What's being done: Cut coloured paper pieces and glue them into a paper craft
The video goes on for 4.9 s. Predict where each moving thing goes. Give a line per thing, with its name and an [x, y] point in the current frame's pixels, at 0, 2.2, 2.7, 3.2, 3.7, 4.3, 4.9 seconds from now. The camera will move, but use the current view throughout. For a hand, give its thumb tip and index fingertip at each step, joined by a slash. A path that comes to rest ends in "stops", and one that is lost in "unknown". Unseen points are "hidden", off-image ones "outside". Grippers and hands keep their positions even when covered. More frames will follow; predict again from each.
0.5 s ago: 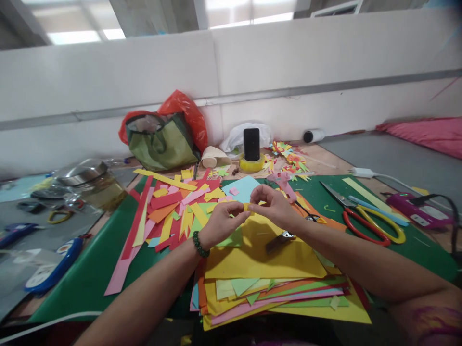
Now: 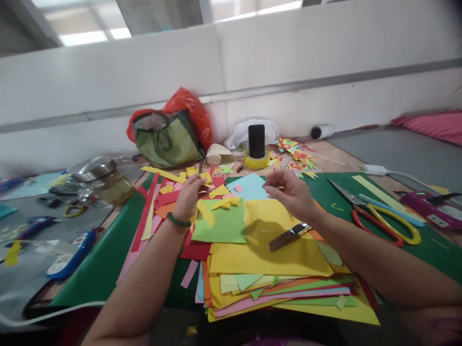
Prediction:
pink hot glue gun: hidden [263, 214] [262, 220] [259, 217] [284, 168] [285, 178] [285, 178]
small yellow paper strip: hidden [232, 230] [231, 231] [232, 230] [227, 231] [227, 195] [248, 199]
left hand: [210, 179]/[203, 182] [227, 230]/[222, 232] [228, 230]/[222, 232] [228, 230]/[222, 233] [230, 229]/[220, 226] [230, 195]/[223, 196] [252, 203]/[241, 204]
right hand: [264, 188]/[266, 182] [262, 226]/[270, 224] [260, 230]/[280, 238] [258, 228]/[279, 235] [275, 181]/[294, 189] [285, 191]/[302, 200] [257, 210]/[248, 214]

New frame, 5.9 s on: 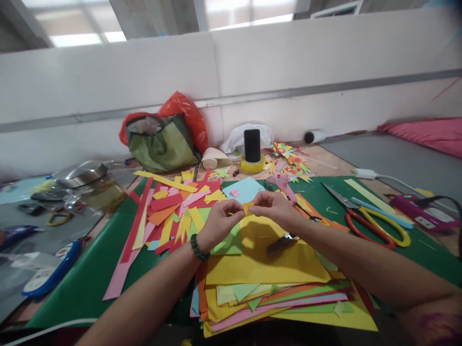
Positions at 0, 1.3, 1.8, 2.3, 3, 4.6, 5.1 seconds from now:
small yellow paper strip: [247, 209] [250, 211] [260, 192] [258, 196] [255, 201] stops
small yellow paper strip: hidden hidden hidden hidden [202, 190] [247, 211] [228, 210]
left hand: [250, 213]/[243, 215] [249, 211]/[243, 214] [207, 184]/[205, 185] [210, 204]/[215, 194] [206, 195]/[207, 197] [249, 212]/[251, 219] [235, 202]/[231, 207]
right hand: [246, 210]/[253, 209] [250, 207]/[253, 196] [261, 189]/[264, 178] [258, 200]/[250, 194] [266, 190]/[260, 189] [247, 210]/[251, 205] [269, 207]/[290, 212]

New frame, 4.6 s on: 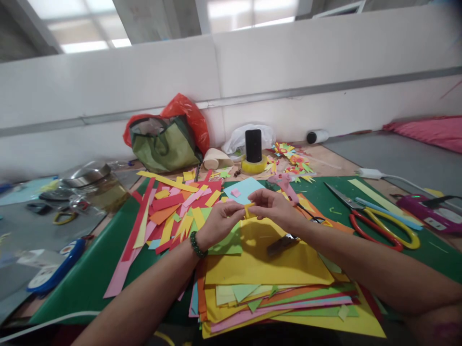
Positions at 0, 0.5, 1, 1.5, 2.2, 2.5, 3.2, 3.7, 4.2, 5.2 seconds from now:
pink hot glue gun: [282, 182] [282, 182] [284, 181] [261, 218] [254, 221] [257, 220] [274, 183] [255, 222] [270, 193] [282, 182]
small yellow paper strip: [247, 210] [228, 209] [226, 236] [224, 238] [224, 238] [225, 238] [222, 225] [225, 238] [224, 235] [241, 207]
left hand: [249, 210]/[251, 218] [235, 200]/[231, 206] [226, 234]/[224, 235] [229, 236]/[223, 236] [229, 236]/[224, 237] [228, 237]/[223, 236] [229, 220]/[224, 220] [225, 236]/[223, 238] [225, 235]/[222, 234] [245, 208]/[235, 208]
right hand: [246, 209]/[251, 204] [270, 206]/[291, 212] [281, 192]/[292, 196] [263, 236]/[280, 237] [256, 234]/[276, 236] [260, 239]/[278, 240] [268, 198]/[287, 200] [261, 237]/[276, 238] [262, 207]/[272, 213] [254, 218]/[244, 217]

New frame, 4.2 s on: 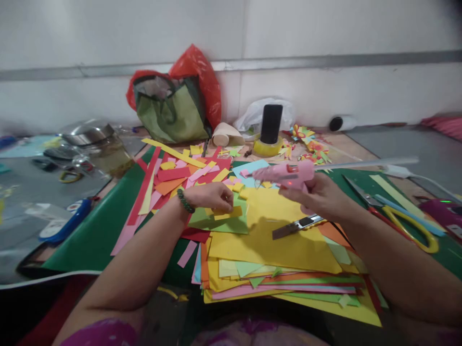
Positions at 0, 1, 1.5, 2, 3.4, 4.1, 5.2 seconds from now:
pink hot glue gun: [290, 175] [304, 165] stops
small yellow paper strip: [230, 213] [253, 187] [260, 190] [261, 192] [273, 181] [266, 184] [267, 184]
left hand: [231, 213]/[227, 212] [260, 188]/[246, 187] [266, 191]/[255, 194] [267, 195]/[257, 197] [230, 161]/[227, 169] [196, 174]/[194, 175] [239, 220]/[227, 216]
right hand: [278, 189]/[285, 198] [266, 200]/[255, 198] [260, 191]/[268, 194] [261, 192]/[270, 194] [273, 175]/[279, 171] [265, 189]/[257, 181] [298, 177]/[318, 189]

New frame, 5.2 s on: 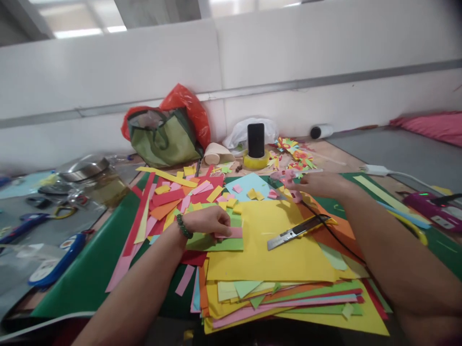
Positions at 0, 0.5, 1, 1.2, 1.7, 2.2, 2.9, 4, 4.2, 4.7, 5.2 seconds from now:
pink hot glue gun: [287, 178] [294, 173] [261, 218] [262, 221] [261, 218] [274, 197] [287, 179] stops
small pink paper strip: [233, 233] [237, 234] [237, 233] [237, 234] [236, 233] [236, 234] [227, 210] [249, 202] [250, 205] stops
left hand: [235, 237]/[224, 234] [234, 238]/[224, 235] [234, 236]/[224, 234] [234, 237]/[224, 235] [235, 238]/[224, 235] [235, 239]/[224, 234] [232, 215]/[224, 214] [251, 205]/[247, 211] [253, 208]/[250, 213] [253, 211]/[251, 217] [253, 212]/[256, 219]
right hand: [287, 188]/[308, 196] [286, 183]/[306, 189] [264, 232]/[276, 236] [263, 237]/[279, 241] [262, 234]/[281, 237] unknown

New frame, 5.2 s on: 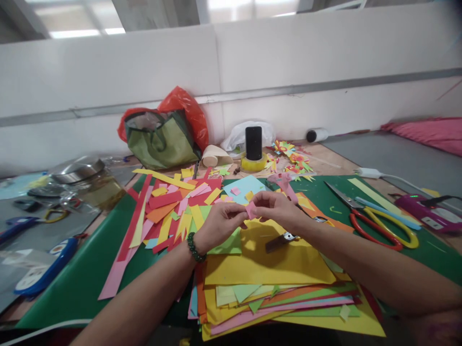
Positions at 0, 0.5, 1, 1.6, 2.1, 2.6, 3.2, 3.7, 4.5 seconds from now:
left hand: [252, 215]/[254, 222] [254, 214]/[250, 211] [247, 207]/[242, 207] [191, 182]/[191, 179] [180, 179]/[180, 175] [189, 180]/[189, 176] [197, 178]/[197, 176] unknown
right hand: [249, 212]/[251, 209] [249, 209]/[254, 214] [251, 210]/[254, 212] [259, 202]/[257, 204] [257, 200]/[267, 201] [256, 207]/[267, 210] [298, 319]/[284, 267] [324, 294]/[318, 272] [345, 244]/[327, 235]

